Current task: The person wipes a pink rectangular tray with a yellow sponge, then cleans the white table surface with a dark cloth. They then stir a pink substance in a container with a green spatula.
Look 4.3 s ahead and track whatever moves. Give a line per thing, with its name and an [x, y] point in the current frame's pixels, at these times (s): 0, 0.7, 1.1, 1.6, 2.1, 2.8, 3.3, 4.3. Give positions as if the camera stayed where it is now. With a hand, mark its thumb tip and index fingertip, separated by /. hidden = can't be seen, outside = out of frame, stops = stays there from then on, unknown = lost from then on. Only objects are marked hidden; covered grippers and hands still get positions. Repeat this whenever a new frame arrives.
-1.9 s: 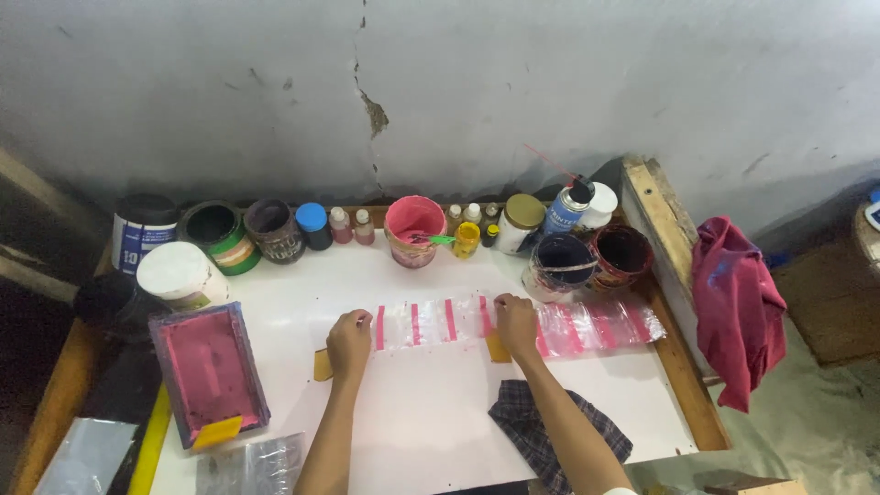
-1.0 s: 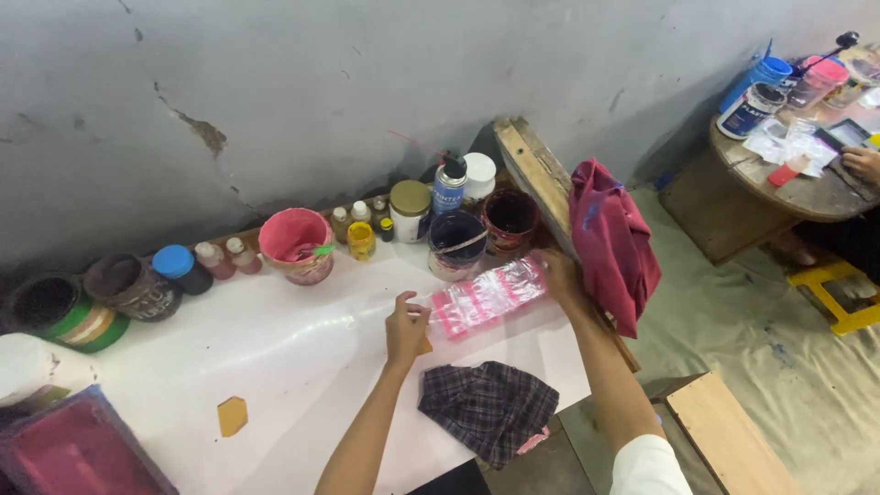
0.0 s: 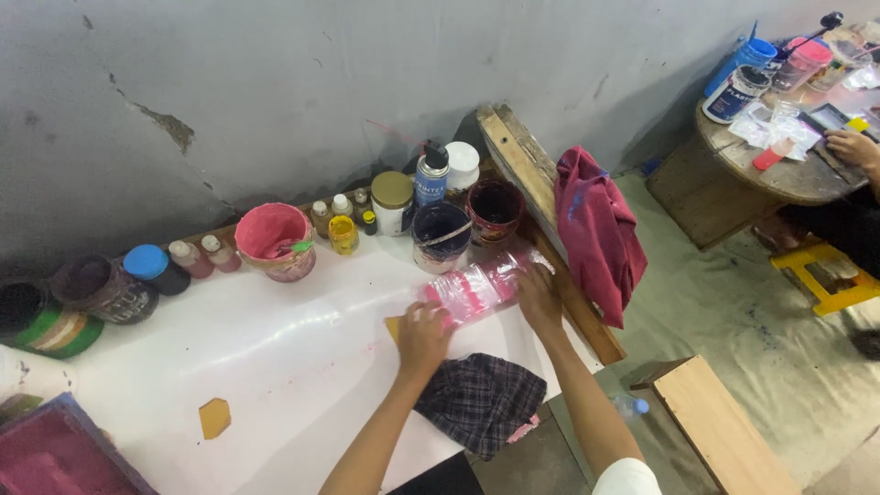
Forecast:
dark plaid cloth: [480, 401] [480, 401] [480, 401] [480, 401] [478, 400] [321, 460] [340, 429] [308, 319]
left hand: [458, 323]/[448, 312] [459, 313]/[458, 306] [458, 308]/[457, 301] [459, 308]/[459, 301] [492, 379]/[484, 363] [290, 472]/[286, 460] [213, 464]/[204, 453] [297, 329]/[272, 314]
right hand: [517, 284]/[513, 275] [501, 270]/[499, 265] [501, 265]/[507, 247] [482, 283]/[472, 279] [488, 343]/[484, 335] [329, 455]/[321, 436] [385, 429]/[382, 415] [304, 322]/[301, 300]

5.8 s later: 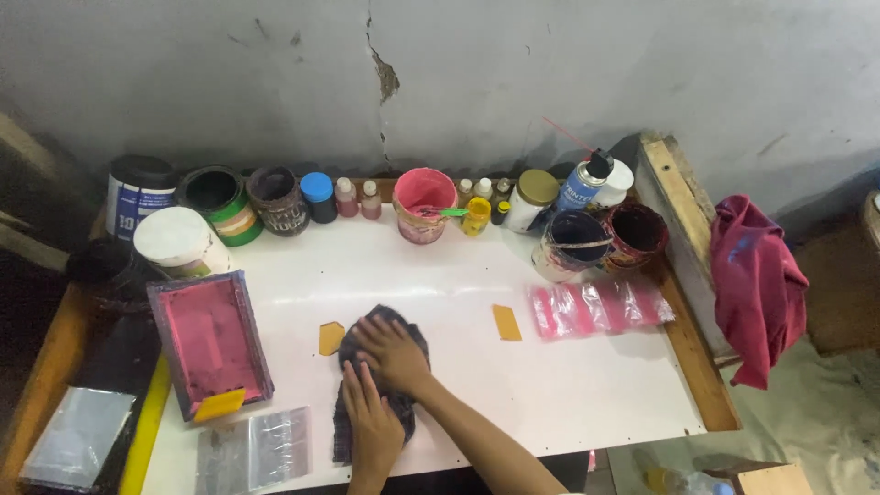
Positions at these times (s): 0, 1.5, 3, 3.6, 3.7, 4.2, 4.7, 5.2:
dark plaid cloth: [378, 385] [413, 320] [437, 339] [455, 287] [454, 295] [430, 380] [363, 344] [316, 339]
left hand: [381, 399]/[362, 366] [417, 349]/[399, 321] [441, 367]/[430, 335] [460, 302]/[452, 278] [463, 314]/[453, 289] [459, 422]/[430, 376] [390, 358]/[353, 340] [380, 367]/[335, 360]
right hand: [359, 357]/[352, 328] [418, 277]/[426, 251] [444, 295]/[460, 268] [461, 254]/[483, 239] [459, 264]/[478, 244] [418, 356]/[422, 320] [341, 318]/[328, 295] [272, 318]/[260, 311]

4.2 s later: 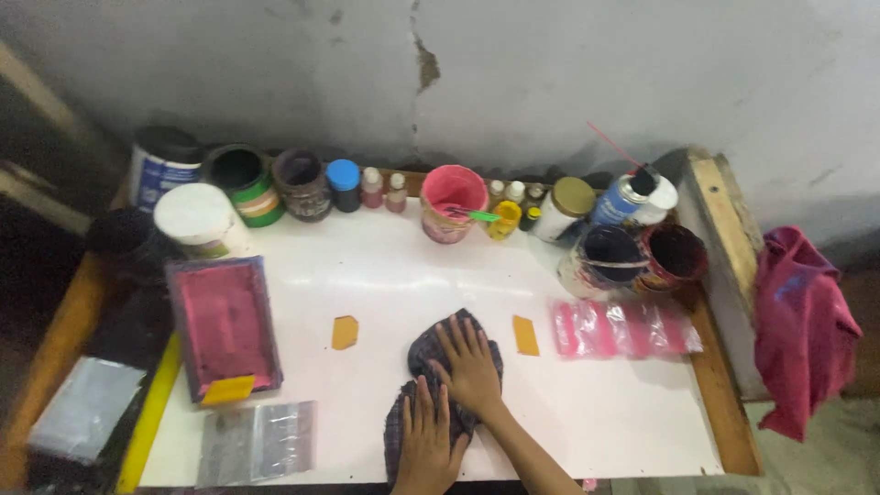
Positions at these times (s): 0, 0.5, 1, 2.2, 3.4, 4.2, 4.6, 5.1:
dark plaid cloth: [441, 389] [376, 345] [329, 334] [437, 341] [452, 326] [400, 336] [364, 327] [339, 322]
left hand: [468, 435]/[443, 386] [403, 363]/[367, 340] [392, 371]/[347, 358] [445, 376]/[430, 342] [408, 363]/[413, 352] [405, 361]/[405, 346] [402, 364]/[388, 346] [404, 362]/[386, 344]
right hand: [431, 362]/[438, 325] [356, 314]/[345, 289] [287, 309]/[275, 300] [479, 299]/[495, 276] [490, 307]/[518, 284] [386, 301]/[402, 268] [343, 291]/[334, 264] [299, 291]/[291, 261]

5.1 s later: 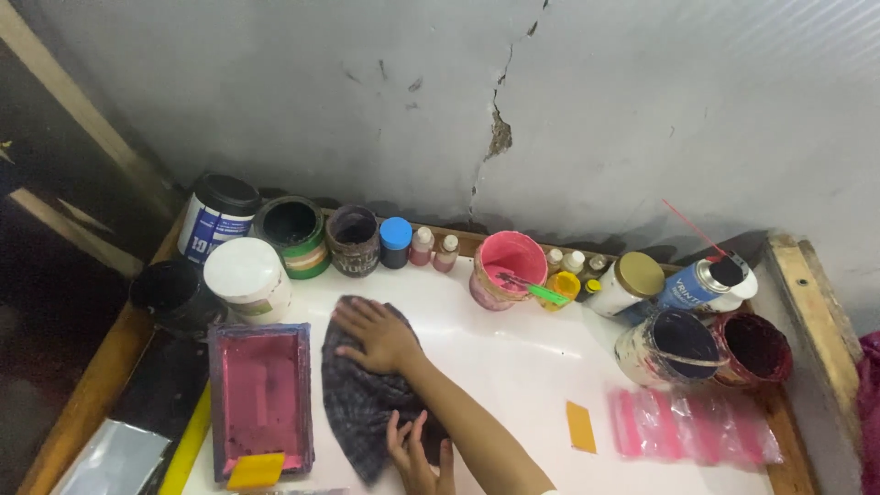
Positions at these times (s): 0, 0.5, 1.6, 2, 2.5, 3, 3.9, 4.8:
dark plaid cloth: [377, 388] [407, 371] outside [380, 442] [370, 400] [420, 368] outside outside
left hand: [445, 442]/[424, 416] [446, 442]/[432, 416] [431, 492]/outside outside/[401, 465] outside/[383, 452] outside/[393, 455] [462, 467]/[437, 428] [463, 470]/[436, 429]
right hand: [338, 350]/[330, 313] [405, 314]/[408, 284] [490, 484]/[502, 434] [372, 422]/[357, 391] [347, 387]/[369, 344] [418, 351]/[438, 321] outside/[635, 485] outside

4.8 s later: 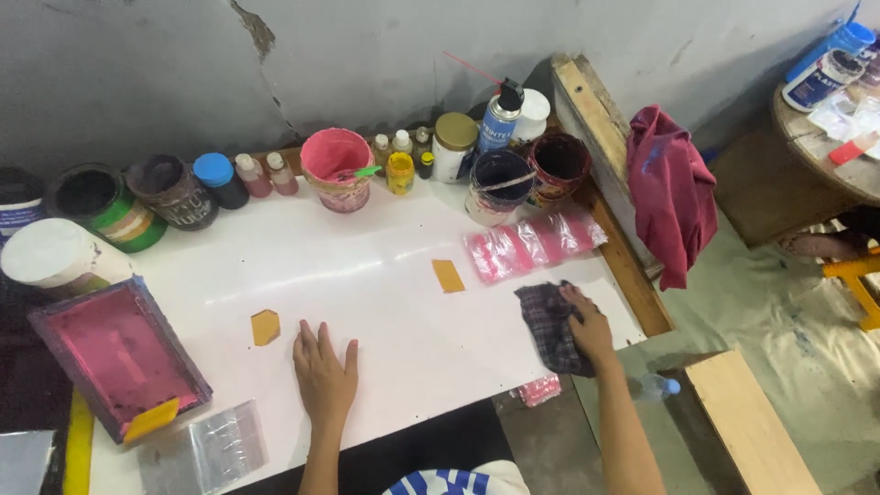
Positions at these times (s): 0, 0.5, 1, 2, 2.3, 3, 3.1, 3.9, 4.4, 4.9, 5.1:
dark plaid cloth: [558, 327] [425, 341] [353, 341] [336, 377] [353, 376] [381, 333] [381, 337] [368, 357] [373, 385] [365, 373] [461, 349]
left hand: [353, 343]/[322, 323] [365, 344]/[329, 324] [363, 344]/[353, 325] [349, 361]/[326, 329] [345, 365]/[326, 331] [307, 371]/[305, 343] [308, 369]/[305, 343] [318, 362]/[309, 341] [323, 360]/[317, 342] stops
right hand: [573, 319]/[562, 289] [417, 335]/[393, 305] [356, 333]/[359, 330] [337, 356]/[322, 351] [348, 345]/[341, 355] [352, 329]/[351, 305] [354, 333]/[353, 308] [338, 355]/[332, 332] [346, 394]/[333, 373] [331, 380]/[323, 357] [456, 354]/[447, 330]

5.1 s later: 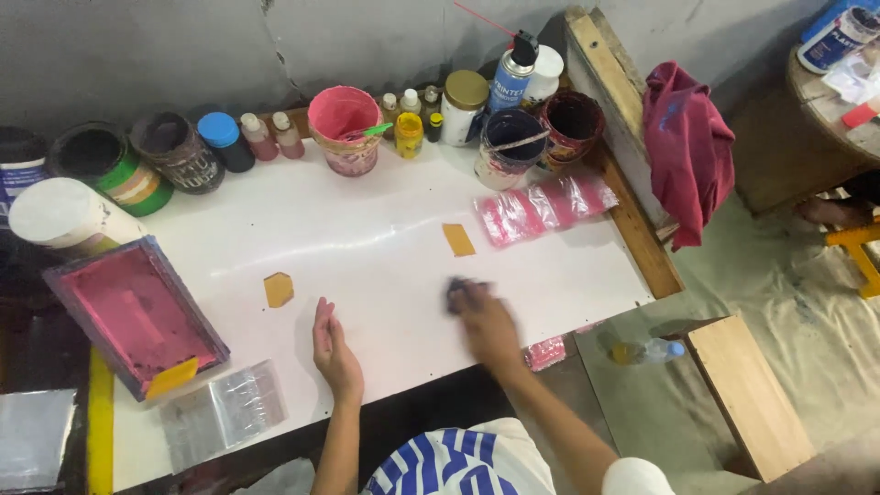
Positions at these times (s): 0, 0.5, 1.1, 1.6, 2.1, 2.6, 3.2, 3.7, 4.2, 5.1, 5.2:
dark plaid cloth: [472, 308] [482, 305] [364, 232] [258, 228] [292, 313] [465, 294] [544, 283] stops
pink paint tub: [345, 129] [345, 129] [345, 129] [345, 129] [345, 129] [345, 129] [345, 129] [345, 129] [343, 147] [368, 264] [366, 268]
green-handled spatula: [369, 132] [369, 132] [369, 132] [369, 132] [369, 132] [369, 132] [369, 132] [369, 132] [369, 152] [407, 267] [407, 272]
left hand: [331, 320]/[331, 306] [332, 320]/[332, 306] [331, 325]/[332, 306] [327, 328]/[337, 313] [332, 331]/[349, 337] [339, 320]/[355, 317] [343, 293]/[352, 290] [345, 216]/[343, 210] [351, 210]/[319, 206] [396, 281]/[331, 244] [394, 278]/[340, 242]
right hand: [466, 314]/[457, 291] [466, 301]/[459, 278] [346, 233]/[329, 217] [229, 237]/[217, 224] [275, 343]/[255, 340] [444, 303]/[433, 283] [453, 270]/[445, 252] [350, 206]/[377, 174] [323, 184]/[350, 155] [413, 312]/[432, 256] [427, 312]/[449, 258]

